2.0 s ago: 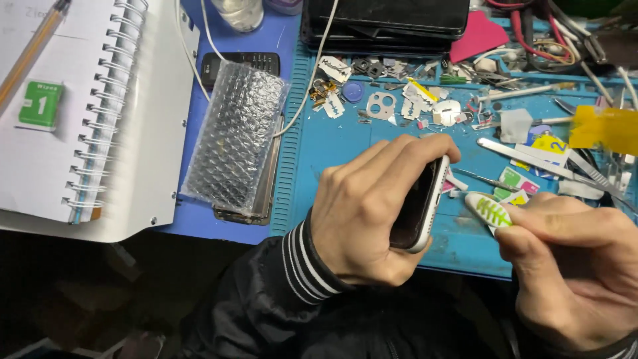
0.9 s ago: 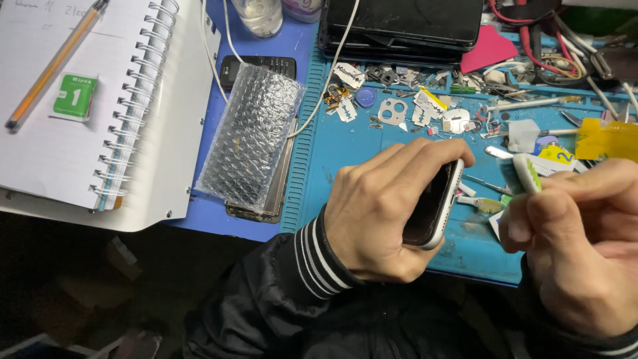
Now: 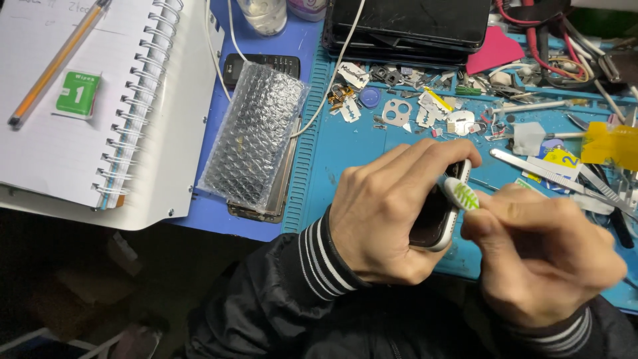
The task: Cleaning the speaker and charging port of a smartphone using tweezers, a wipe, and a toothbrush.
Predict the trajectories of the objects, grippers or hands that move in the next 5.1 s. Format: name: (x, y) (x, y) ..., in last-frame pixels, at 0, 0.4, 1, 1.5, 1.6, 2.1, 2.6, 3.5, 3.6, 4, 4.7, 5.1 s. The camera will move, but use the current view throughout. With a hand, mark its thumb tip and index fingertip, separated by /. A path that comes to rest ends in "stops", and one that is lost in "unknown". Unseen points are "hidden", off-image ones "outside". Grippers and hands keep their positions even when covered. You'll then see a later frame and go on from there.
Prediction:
white smartphone with black screen: (442, 206) (439, 204) (437, 203) (436, 202) (428, 199) (436, 203) (434, 205) (440, 209) stops
white and green toothbrush: (465, 195) (466, 201) (462, 197) (464, 195) (565, 171) (460, 196) (456, 194) (460, 204) (458, 191) (456, 202) (462, 193) (460, 195)
right hand: (473, 213)/(491, 216) (462, 214)/(485, 208) (471, 211)/(486, 211) (485, 215)/(509, 210) (521, 205)/(553, 197) (472, 217)/(486, 213) (467, 220)/(481, 214) (478, 229)/(490, 221) (479, 214)/(485, 206) (474, 223)/(484, 218) (483, 211)/(484, 207) (478, 218)/(486, 209)

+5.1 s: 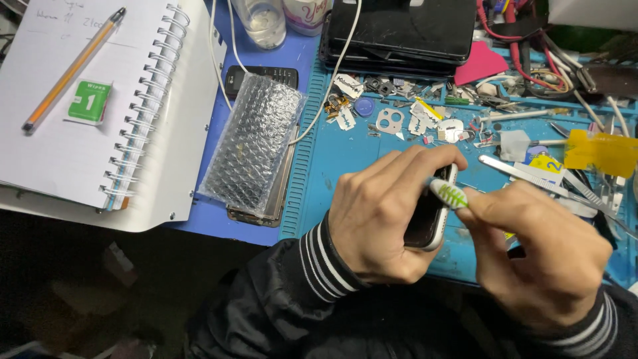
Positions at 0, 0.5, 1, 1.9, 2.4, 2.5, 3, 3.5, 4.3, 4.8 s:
white smartphone with black screen: (431, 207) (430, 207) (429, 207) (429, 207) (427, 210) (422, 211) (426, 217) (433, 221) (433, 216) (426, 212)
white and green toothbrush: (452, 196) (451, 194) (453, 191) (452, 193) (460, 201) (449, 221) (471, 217) (498, 225) (461, 217) (452, 207)
left hand: (441, 223)/(459, 161) (437, 225)/(457, 161) (439, 225)/(455, 158) (435, 228)/(453, 160) (432, 228)/(454, 161) (436, 230)/(455, 162) (436, 235)/(455, 161) (440, 238)/(461, 169) (441, 239)/(460, 163) (433, 237)/(458, 169)
right hand: (469, 218)/(476, 210) (468, 202)/(474, 201) (470, 209)/(474, 208) (464, 204)/(469, 202) (481, 222)/(495, 216) (475, 224)/(477, 223) (497, 224)/(500, 215) (499, 242)/(490, 222) (470, 236)/(484, 225) (468, 212)/(468, 213)

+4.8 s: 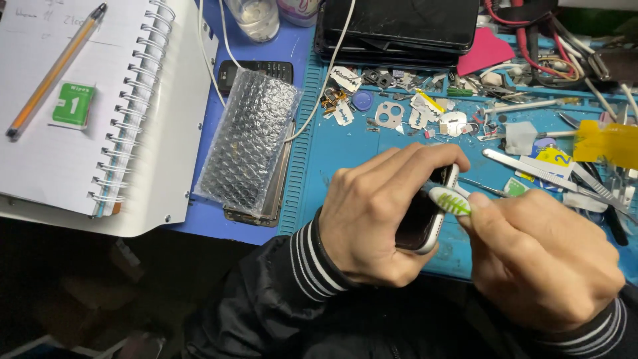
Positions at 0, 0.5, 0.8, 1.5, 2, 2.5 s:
white and green toothbrush: (454, 203) (452, 206) (454, 203) (453, 201) (462, 224) (455, 224)
right hand: (470, 209)/(471, 211) (467, 233)/(481, 226) (469, 227)/(482, 219) (470, 216)/(474, 209) (494, 239)/(477, 221) (491, 235)/(475, 216)

